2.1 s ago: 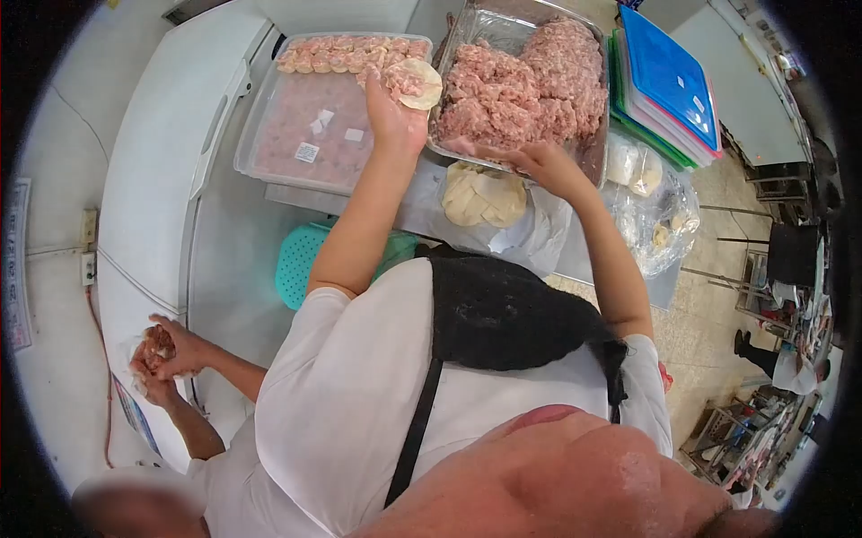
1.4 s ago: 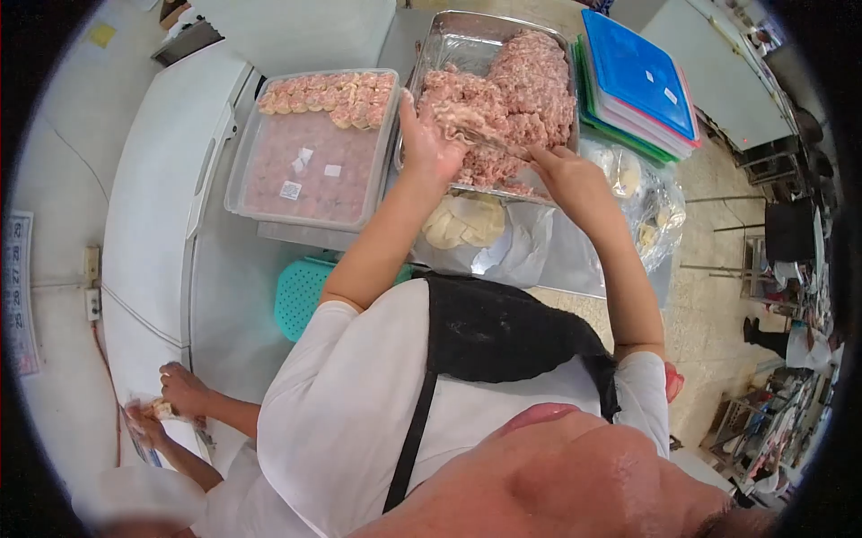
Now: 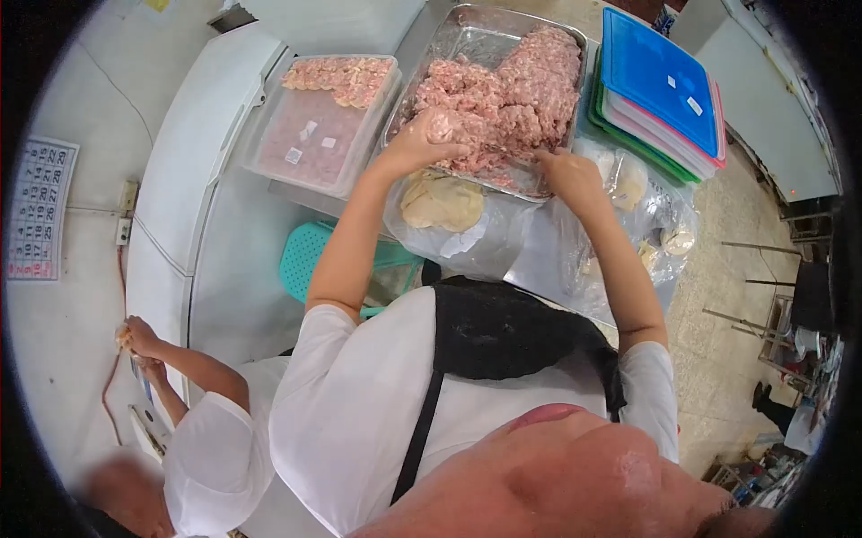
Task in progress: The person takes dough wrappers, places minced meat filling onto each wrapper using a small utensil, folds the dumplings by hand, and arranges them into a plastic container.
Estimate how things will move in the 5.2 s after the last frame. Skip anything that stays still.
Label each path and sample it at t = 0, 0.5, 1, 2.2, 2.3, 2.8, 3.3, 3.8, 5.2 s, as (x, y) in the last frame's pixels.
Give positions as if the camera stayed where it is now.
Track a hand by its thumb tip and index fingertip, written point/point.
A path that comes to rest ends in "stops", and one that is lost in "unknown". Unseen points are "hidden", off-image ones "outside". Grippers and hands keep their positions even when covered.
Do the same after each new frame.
small metal spreading knife: (523, 156) (488, 148) (446, 116) (537, 177) (534, 175) (535, 177) (506, 177) (475, 166) (507, 178)
dumpling wrapper with meat filling: (439, 128) (424, 133) (393, 119) (331, 91) stops
left hand: (464, 149)/(455, 127) (436, 158)/(439, 127) (391, 144)/(389, 103) (333, 95)/(325, 66) (333, 92)/(329, 65) (330, 99)/(323, 72) (338, 112)/(342, 96) (441, 200)/(448, 192) (429, 174)/(438, 166)
right hand: (544, 166)/(545, 159) (505, 161)/(506, 148) (421, 150)/(425, 132) (527, 210)/(532, 203) (526, 205)/(533, 199) (539, 206)/(540, 202) (498, 175)/(510, 179) (457, 160)/(474, 164) (490, 526)/outside

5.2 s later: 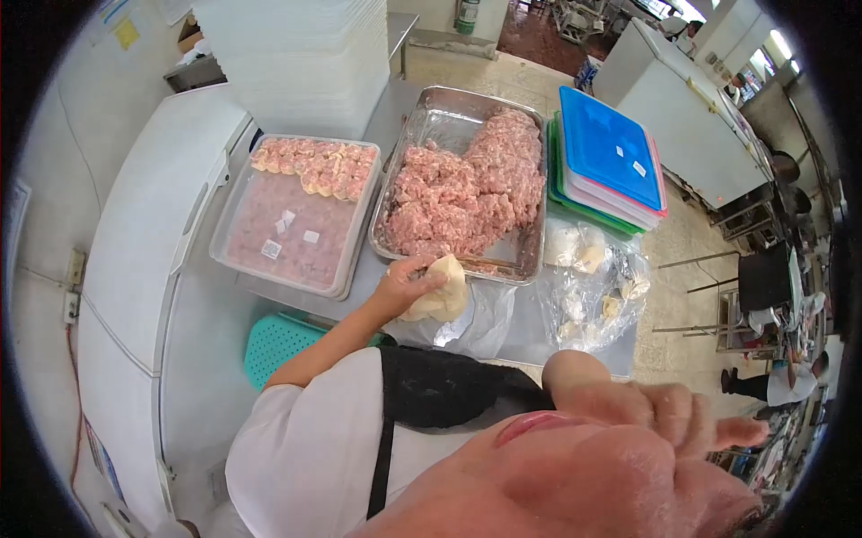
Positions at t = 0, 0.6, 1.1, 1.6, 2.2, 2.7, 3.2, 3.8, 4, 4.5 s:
small metal spreading knife: (485, 262) (485, 262) (485, 262) (485, 262) (485, 262) (485, 262) (485, 262) (485, 262) (485, 262) (465, 255)
dumpling wrapper with meat filling: (446, 280) (449, 283) (421, 265) (398, 267) (389, 265) (391, 251) (388, 248) (387, 251) (377, 240) (388, 256)
left hand: (443, 276)/(445, 266) (435, 269)/(444, 269) (421, 277)/(420, 257) (391, 271)/(396, 259) (377, 263)/(382, 257) (380, 253)/(382, 242) (381, 251)/(384, 240) (376, 249)/(378, 239) (366, 239)/(370, 232) (378, 245)/(388, 232)
right hand: (661, 497)/(744, 448) outside/(709, 527) outside outside outside (477, 245)/(495, 220) (377, 373)/(389, 331) (367, 473)/(390, 453) (489, 346)/(510, 333) (480, 256)/(485, 252)

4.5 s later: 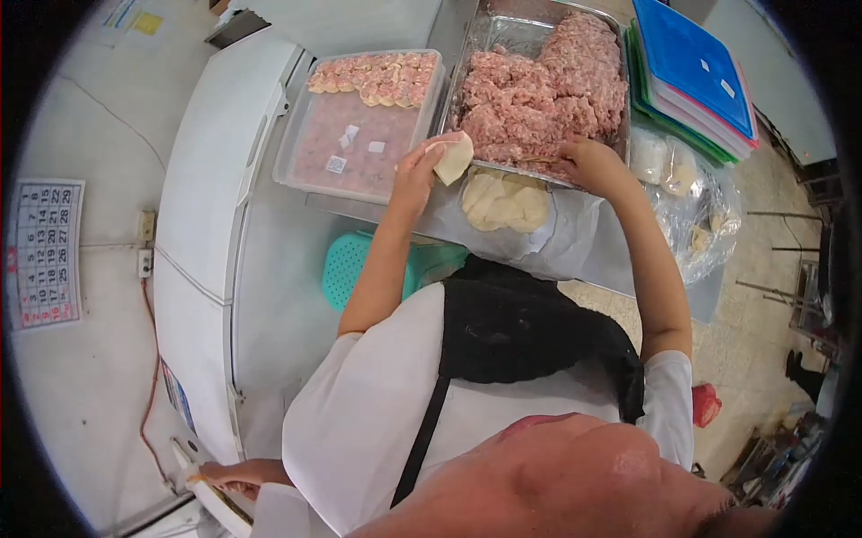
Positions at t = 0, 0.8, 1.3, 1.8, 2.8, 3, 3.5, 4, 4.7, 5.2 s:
small metal spreading knife: (545, 164) (522, 114) (521, 116) (564, 124) (538, 151) (551, 150) (464, 150) (611, 234) (598, 169) (575, 168)
dumpling wrapper with meat filling: (454, 157) (487, 101) (489, 89) (522, 105) (517, 141) (495, 140) (398, 142) (340, 103) (349, 98) (356, 94)
left hand: (441, 146)/(452, 132) (428, 81)/(482, 68) (439, 55)/(485, 59) (557, 129)/(572, 79) (554, 166)/(549, 135) (524, 161)/(513, 138) (421, 160)/(412, 135) (344, 111)/(330, 87) (383, 115)/(369, 82) (534, 208)/(538, 197)
right hand: (559, 161)/(565, 158) (557, 148)/(556, 132) (561, 153)/(559, 131) (615, 172)/(608, 158) (601, 184)/(588, 165) (612, 181)/(608, 162) (489, 188)/(488, 168) (588, 279)/(593, 262) (625, 185)/(632, 187) (614, 164)/(617, 166)

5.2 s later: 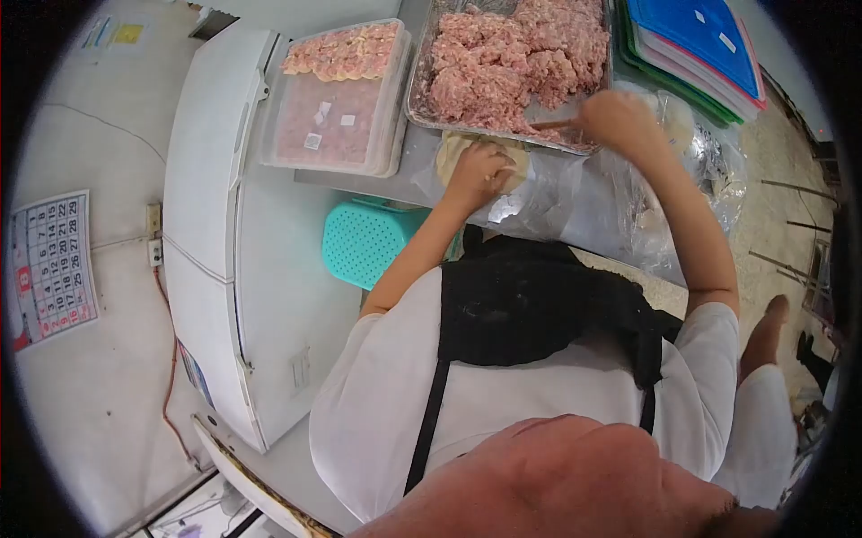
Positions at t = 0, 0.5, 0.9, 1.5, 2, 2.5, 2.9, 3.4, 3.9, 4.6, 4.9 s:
small metal spreading knife: (555, 125) (541, 100) (498, 121) (494, 94) (521, 89) (532, 45) (534, 89) (525, 85) (435, 115) (486, 133) (425, 126)
dumpling wrapper with meat filling: hidden (463, 135) (428, 139) (419, 175) (432, 79) (482, 58) (468, 73) (465, 67) (413, 107) (381, 86) (389, 106)
left hand: (507, 169)/(511, 158) (443, 128)/(465, 117) (423, 145)/(434, 136) (410, 166)/(426, 149) (425, 70)/(427, 59) (466, 43)/(483, 45) (402, 68)/(456, 46) (417, 41)/(457, 32) (439, 132)/(452, 102) (385, 116)/(396, 70) (398, 131)/(408, 94)
right hand: (590, 119)/(595, 122) (558, 105)/(568, 106) (510, 118)/(528, 125) (509, 102)/(523, 110) (548, 103)/(552, 121) (553, 67)/(539, 69) (574, 110)/(566, 99) (583, 113)/(572, 92) (491, 149)/(489, 127) (505, 149)/(515, 130) (449, 157)/(455, 135)

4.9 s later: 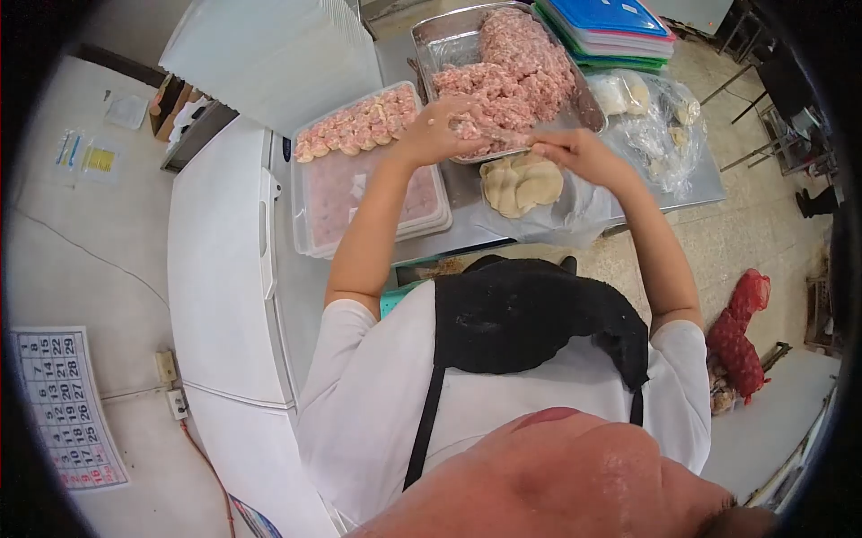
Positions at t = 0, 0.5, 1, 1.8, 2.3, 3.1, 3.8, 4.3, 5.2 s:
small metal spreading knife: (504, 136) (554, 122) (534, 88) (599, 125) (557, 134) (568, 131) (547, 95) (524, 99) (536, 88)
dumpling wrapper with meat filling: (466, 128) (479, 90) (453, 111) (332, 150) stops
dumpling wrapper with meat filling: hidden hidden hidden hidden hidden (509, 168) (498, 131) (484, 106) (495, 96)
left hand: (487, 142)/(482, 112) (508, 104)/(495, 89) (485, 120)/(465, 99) (344, 149)/(310, 133) (491, 162)/(486, 143) (516, 164)/(514, 166) (484, 118)/(491, 111) (435, 91)/(470, 74) (522, 111)/(501, 84)
right hand: (538, 150)/(528, 137) (574, 123)/(570, 117) (580, 100)/(570, 90) (614, 148)/(601, 148) (582, 126)/(585, 126) (585, 131)/(590, 130) (565, 100)/(560, 110) (565, 110)/(561, 102) (584, 103)/(572, 100)

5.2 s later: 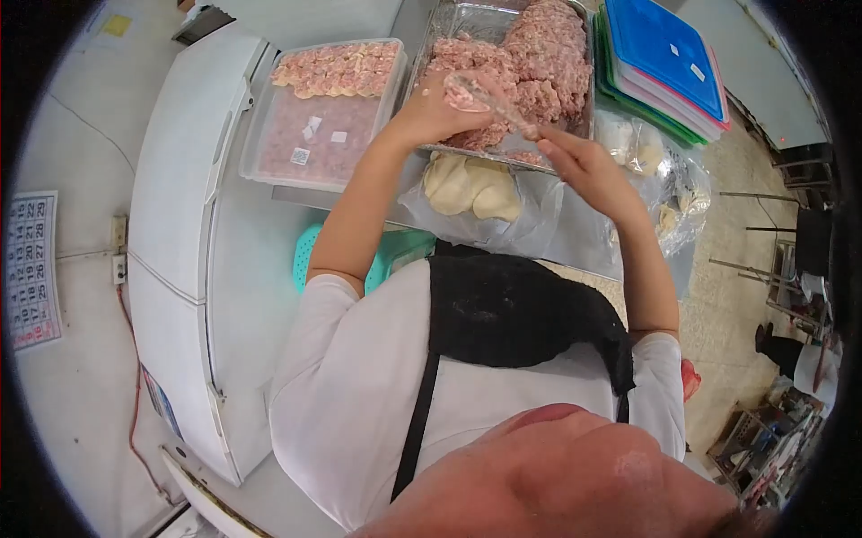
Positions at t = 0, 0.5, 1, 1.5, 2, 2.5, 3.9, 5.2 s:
small metal spreading knife: (498, 108) (489, 116) (480, 126) (420, 142) (563, 221) (544, 135) (509, 103) (488, 106)
dumpling wrapper with meat filling: (462, 94) (452, 106) (444, 117) (334, 133) (290, 95) stops
left hand: (480, 122)/(476, 84) (482, 118)/(468, 109) (475, 139)/(470, 102) (349, 158)/(344, 132) (295, 97)/(274, 80) (334, 88)/(325, 59) (423, 85)/(416, 69) (402, 97)/(390, 74)
right hand: (543, 148)/(539, 136) (540, 131)/(529, 115) (540, 149)/(535, 136) (453, 163)/(455, 145) (563, 261)/(561, 247) (571, 161)/(574, 154) (516, 101)/(527, 99) (501, 99)/(516, 97)

